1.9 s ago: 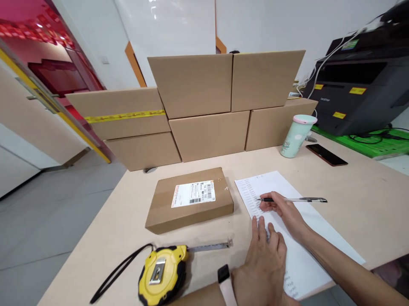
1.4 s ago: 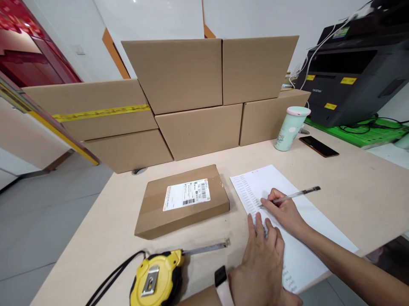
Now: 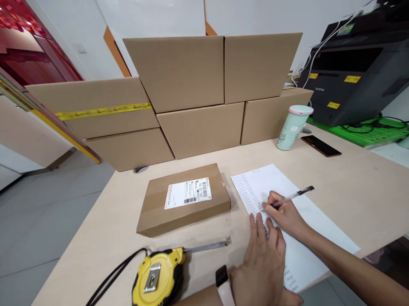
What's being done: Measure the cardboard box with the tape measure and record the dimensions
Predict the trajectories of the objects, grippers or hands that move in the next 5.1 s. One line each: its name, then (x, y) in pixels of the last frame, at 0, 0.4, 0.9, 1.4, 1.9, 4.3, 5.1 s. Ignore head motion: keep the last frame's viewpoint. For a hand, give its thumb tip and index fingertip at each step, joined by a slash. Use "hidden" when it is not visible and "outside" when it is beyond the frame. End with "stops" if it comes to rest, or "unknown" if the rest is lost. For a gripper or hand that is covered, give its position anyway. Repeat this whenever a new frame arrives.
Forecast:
black and clear pen: (289, 198) (291, 197) (290, 197) (291, 198) (291, 197) (254, 251) (254, 251)
yellow and black tape measure: (158, 277) (158, 277) (158, 277) (158, 277) (158, 277) (158, 277) (126, 295)
left hand: (308, 302)/(277, 229) (304, 295)/(278, 230) (312, 305)/(278, 229) (313, 305)/(278, 230) (314, 305)/(278, 229) outside outside/(137, 256)
right hand: (262, 204)/(274, 209) (263, 203)/(275, 208) (263, 202)/(275, 208) (264, 202)/(275, 208) (265, 202)/(275, 208) (281, 192)/(275, 184) (217, 242)/(206, 232)

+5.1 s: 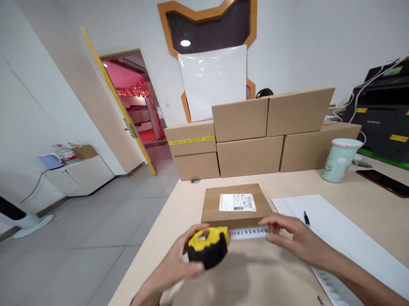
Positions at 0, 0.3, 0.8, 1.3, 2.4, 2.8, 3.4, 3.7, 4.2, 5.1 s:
yellow and black tape measure: (208, 247) (207, 192) (191, 197) (188, 199) (187, 205) (187, 204) (188, 203) (188, 203) (187, 203) (215, 243)
left hand: (205, 264)/(211, 228) (201, 184)/(205, 194) (183, 186)/(190, 195) (186, 192)/(189, 196) (183, 196)/(190, 202) (183, 196)/(190, 203) (184, 193)/(190, 199) (183, 192)/(191, 197) (184, 194)/(190, 198) (203, 237)/(221, 220)
right hand: (266, 234)/(257, 225) (256, 191)/(250, 189) (266, 198)/(261, 194) (266, 198)/(260, 197) (266, 197)/(261, 197) (266, 198)/(261, 198) (263, 196)/(262, 192) (263, 195)/(263, 192) (263, 196)/(263, 193) (283, 175)/(282, 172)

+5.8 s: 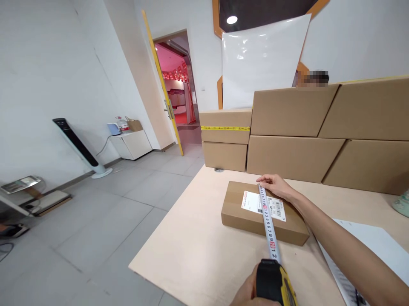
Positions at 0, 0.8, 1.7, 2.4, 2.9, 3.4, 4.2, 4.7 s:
yellow and black tape measure: (275, 285) (243, 261) (250, 270) stops
left hand: outside/(281, 272) (238, 235)/(260, 238) (244, 241)/(264, 241) (247, 241)/(264, 238) (248, 242)/(261, 233) (249, 243)/(261, 234) (247, 244)/(261, 235) (249, 249)/(261, 235)
right hand: (258, 185)/(257, 184) (265, 191)/(263, 193) (266, 191)/(263, 192) (271, 194)/(262, 193) (275, 194)/(263, 194) stops

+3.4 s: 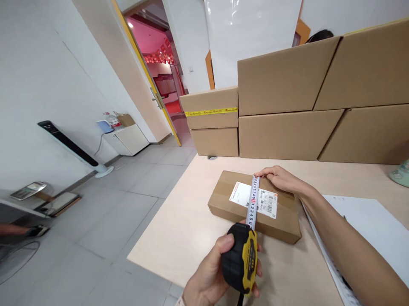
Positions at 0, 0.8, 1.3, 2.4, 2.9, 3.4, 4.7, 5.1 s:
yellow and black tape measure: (240, 258) (240, 258) (240, 257) (205, 238) (179, 295) outside hidden outside
flat cardboard box with shipping label: (254, 206) (254, 206) (254, 206) (252, 212) (246, 241) (248, 270) (252, 225) (261, 225)
left hand: (231, 234)/(248, 221) (230, 234)/(248, 222) (231, 240)/(248, 222) (200, 228)/(210, 208) (165, 301)/(195, 242) outside/(189, 267) unknown
right hand: (265, 177)/(254, 178) (265, 177)/(254, 179) (266, 175)/(254, 176) (291, 250)/(279, 222) outside/(281, 287) outside (298, 239)/(293, 210) (303, 287)/(290, 222)

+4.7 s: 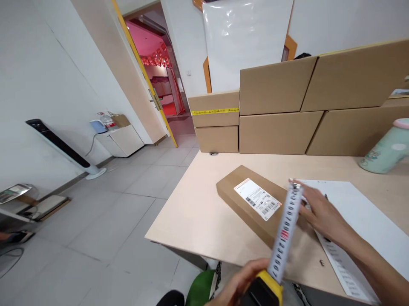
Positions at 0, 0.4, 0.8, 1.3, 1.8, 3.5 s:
yellow and black tape measure: hidden (241, 277) (210, 231) (210, 194) hidden hidden
flat cardboard box with shipping label: (254, 202) (261, 204) (260, 203) (264, 188) (260, 187) (260, 187)
right hand: (291, 205)/(286, 186) (296, 244)/(284, 196) (295, 233)/(297, 198) (300, 168)/(297, 180) (294, 158)/(283, 159) (272, 168)/(257, 171)

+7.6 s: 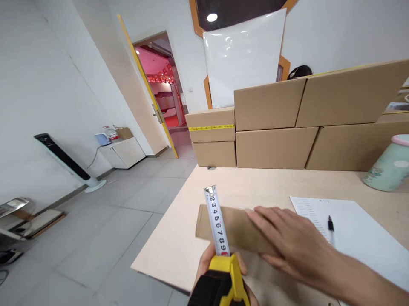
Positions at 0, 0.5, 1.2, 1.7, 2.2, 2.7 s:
black and clear pen: (332, 233) (332, 233) (332, 233) (343, 242) (395, 236) (380, 226)
yellow and black tape measure: (242, 263) (238, 275) (237, 253) (228, 235) stops
flat cardboard box with shipping label: (242, 229) (248, 200) stops
right hand: (262, 244)/(248, 213) (266, 218)/(246, 212) (286, 243)/(277, 244) (329, 231)/(328, 230) (363, 216)/(359, 229) (332, 223)/(337, 233)

